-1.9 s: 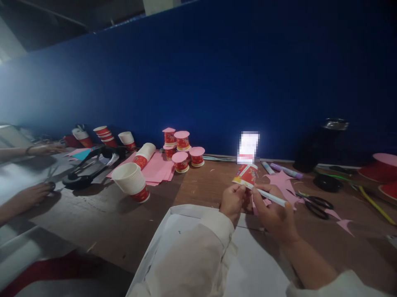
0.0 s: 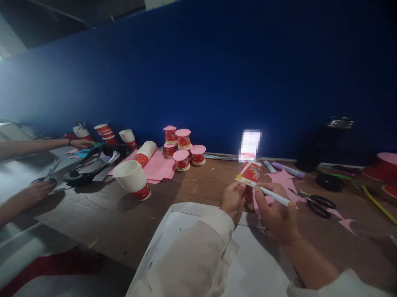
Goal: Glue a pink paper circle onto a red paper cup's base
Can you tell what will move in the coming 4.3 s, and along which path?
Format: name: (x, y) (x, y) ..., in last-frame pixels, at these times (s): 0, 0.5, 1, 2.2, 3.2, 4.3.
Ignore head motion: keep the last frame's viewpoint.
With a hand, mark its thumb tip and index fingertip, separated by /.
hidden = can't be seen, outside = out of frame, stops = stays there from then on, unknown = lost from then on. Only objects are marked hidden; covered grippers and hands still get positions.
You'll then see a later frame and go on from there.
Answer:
white marker with orange end: (276, 197) (280, 197) (275, 198) (280, 187) (278, 204) (276, 199)
right hand: (256, 188)/(257, 185) (261, 187)/(261, 185) (256, 188)/(256, 186) (267, 176)/(269, 173) (261, 189)/(255, 183) (259, 188)/(259, 186)

